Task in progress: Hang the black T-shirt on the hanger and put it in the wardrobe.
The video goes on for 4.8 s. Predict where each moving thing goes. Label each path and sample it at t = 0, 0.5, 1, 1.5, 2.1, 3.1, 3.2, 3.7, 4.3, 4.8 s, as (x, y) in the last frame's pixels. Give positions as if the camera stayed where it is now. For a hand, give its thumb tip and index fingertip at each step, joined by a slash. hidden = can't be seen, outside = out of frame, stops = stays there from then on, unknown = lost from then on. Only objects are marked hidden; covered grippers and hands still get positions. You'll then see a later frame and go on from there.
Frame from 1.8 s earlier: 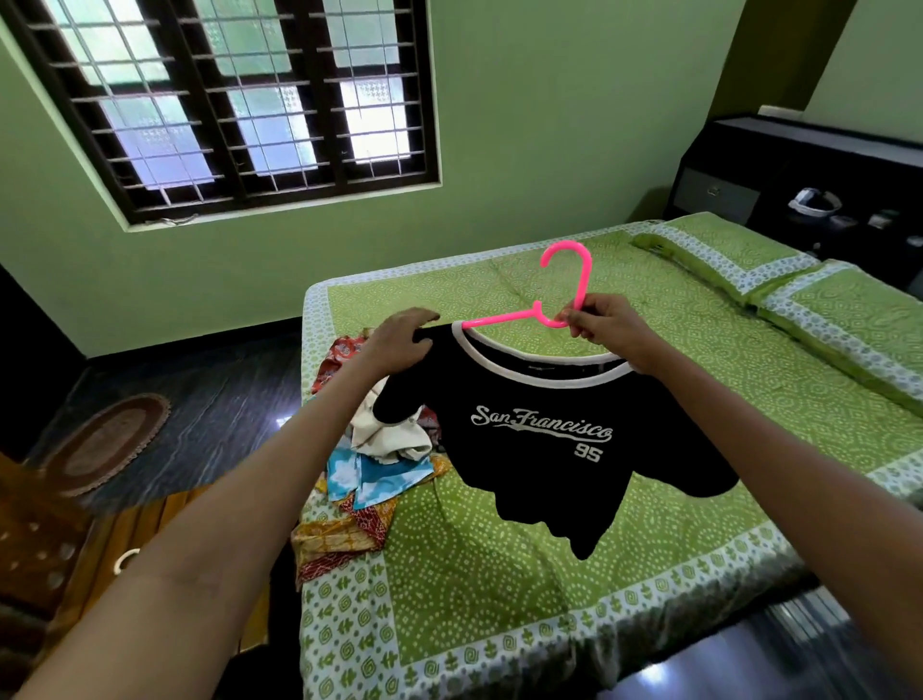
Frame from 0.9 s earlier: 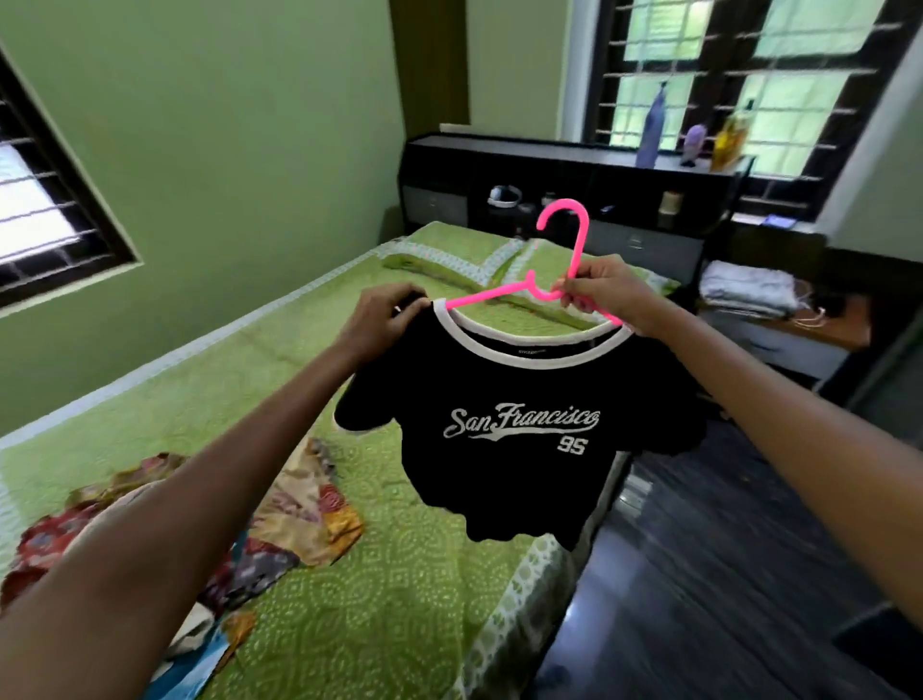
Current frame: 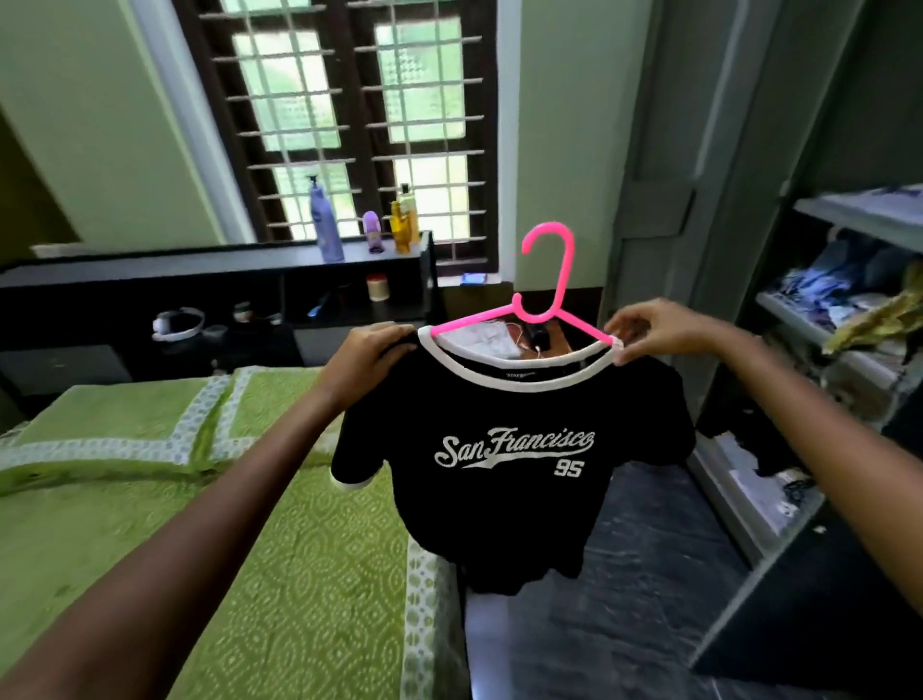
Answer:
black San Francisco T-shirt: (508, 469) (586, 358) (681, 303) (790, 264) outside outside outside outside outside outside
pink plastic hanger: (534, 315) (613, 255) (714, 191) (847, 122) outside outside outside outside outside outside
left hand: (411, 344)/(412, 336) (519, 280)/(521, 274) (638, 209)/(641, 208) (774, 152)/(791, 148) outside outside outside outside outside outside
right hand: (621, 367)/(610, 343) (671, 307)/(673, 288) (778, 222)/(771, 226) (922, 168)/outside outside outside outside unknown

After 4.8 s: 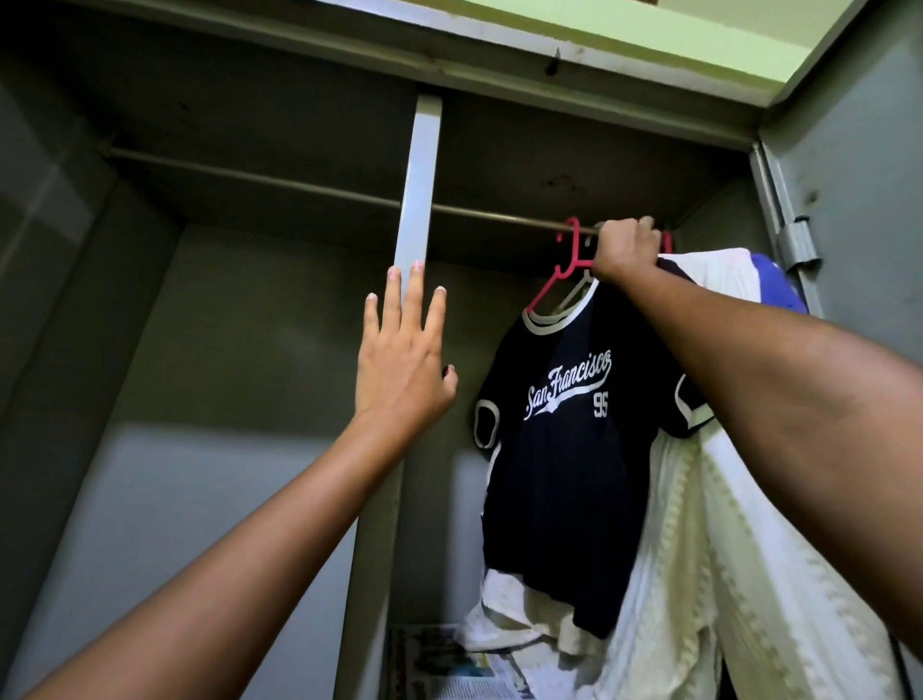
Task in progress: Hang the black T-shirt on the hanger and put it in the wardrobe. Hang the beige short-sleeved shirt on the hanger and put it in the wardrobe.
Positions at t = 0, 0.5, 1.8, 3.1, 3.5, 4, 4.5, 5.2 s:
left hand: (454, 355)/(438, 273) (459, 393)/(447, 306) unknown
right hand: (600, 252)/(609, 239) (503, 321)/(523, 345) unknown

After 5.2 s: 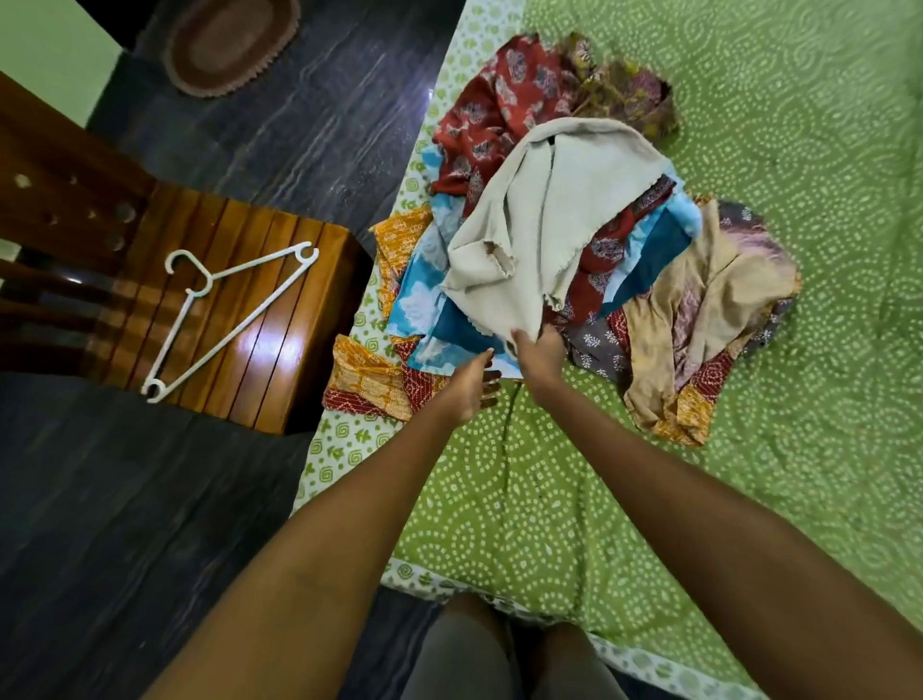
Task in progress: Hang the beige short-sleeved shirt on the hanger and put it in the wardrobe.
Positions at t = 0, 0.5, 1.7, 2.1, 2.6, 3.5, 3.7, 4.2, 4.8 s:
beige short-sleeved shirt: (545, 217) (530, 271) (495, 421) (483, 435) (489, 548) (480, 465) (491, 460) stops
white plastic hanger: (224, 303) (224, 303) (224, 303) (224, 303) (224, 303) (224, 303) (224, 303) (230, 311) (258, 319)
left hand: (492, 351)/(508, 362) (492, 349)/(511, 353) (341, 397)/(335, 356) (312, 414)/(328, 413) (341, 540)/(330, 522) (300, 396)/(299, 388) (248, 409)/(246, 390) (222, 365)/(229, 363) (193, 352)/(213, 364)
right hand: (512, 335)/(521, 334) (518, 373)/(508, 367) (740, 332)/(715, 334) (717, 334)/(672, 335) (631, 464)/(635, 450) (445, 375)/(463, 358) (359, 360)/(367, 351) (258, 325)/(252, 315) (279, 345)/(297, 324)

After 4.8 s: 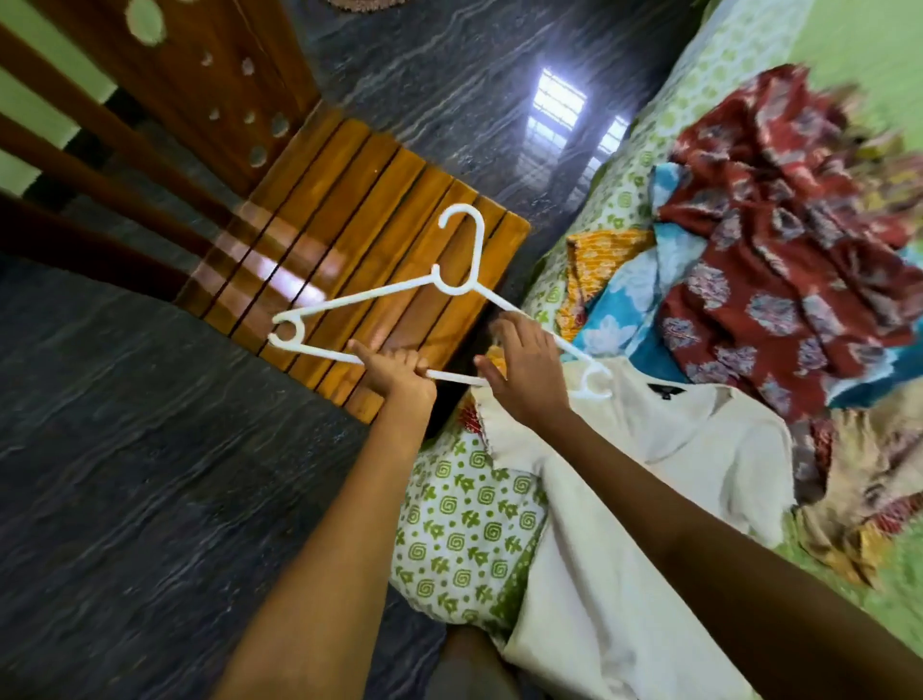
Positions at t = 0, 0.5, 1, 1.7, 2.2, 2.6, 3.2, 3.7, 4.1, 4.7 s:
beige short-sleeved shirt: (635, 548) (635, 548) (621, 520) (630, 532) (620, 525) (617, 532) (623, 523) (622, 527) (624, 533) (609, 524)
white plastic hanger: (450, 318) (728, 452) (800, 512) (702, 424) (662, 410) (651, 406) (639, 401) (635, 405) (631, 404) (628, 397)
left hand: (363, 335)/(393, 361) (612, 401)/(614, 428) (624, 393)/(615, 370) (634, 403)/(640, 384) (642, 408)/(644, 372) (689, 416)/(687, 402) (671, 398)/(660, 392) (676, 400)/(663, 393) (679, 402)/(664, 397) (568, 393)/(552, 373)
right hand: (479, 361)/(495, 338) (728, 423)/(723, 443) (809, 497)/(797, 511) (672, 385)/(681, 410) (707, 437)/(702, 424) (706, 434)/(708, 412) (767, 440)/(744, 430) (765, 448)/(748, 434) (719, 451)/(707, 438) (700, 408)/(698, 396)

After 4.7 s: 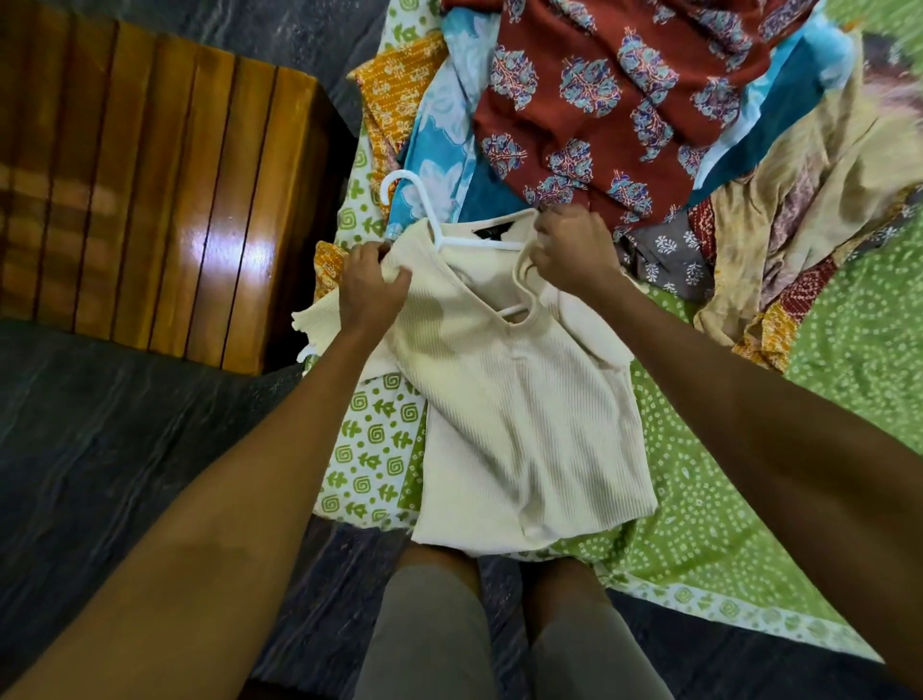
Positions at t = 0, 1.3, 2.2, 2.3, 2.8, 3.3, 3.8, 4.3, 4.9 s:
beige short-sleeved shirt: (512, 390) (521, 512) outside hidden hidden hidden hidden hidden hidden
white plastic hanger: (444, 248) (578, 301) hidden hidden hidden hidden hidden hidden hidden
left hand: (403, 267)/(383, 250) (489, 328)/(442, 288) unknown
right hand: (546, 236)/(546, 223) (665, 293)/(663, 246) unknown

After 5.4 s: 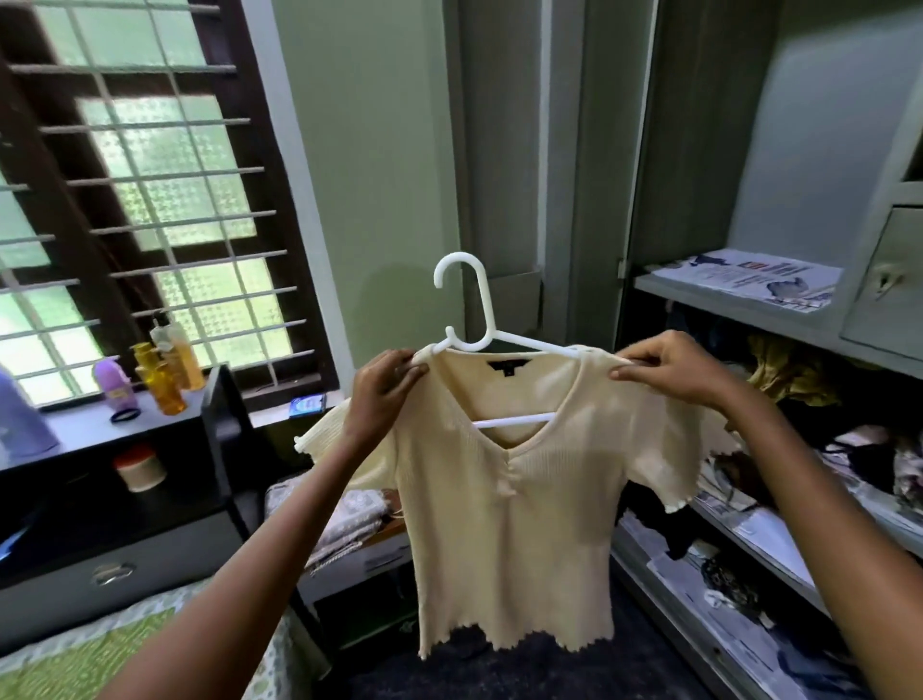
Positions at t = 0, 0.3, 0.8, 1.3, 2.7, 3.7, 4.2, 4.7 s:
beige short-sleeved shirt: (512, 498) (561, 434) (668, 359) (834, 330) outside outside outside outside
white plastic hanger: (479, 354) (547, 297) (683, 238) (864, 156) outside outside outside outside
left hand: (418, 370)/(416, 363) (499, 306)/(499, 299) (625, 251)/(626, 249) (857, 179)/(873, 172) outside outside outside outside
right hand: (611, 377)/(608, 372) (643, 311)/(637, 304) (761, 270)/(778, 274) outside outside outside outside outside

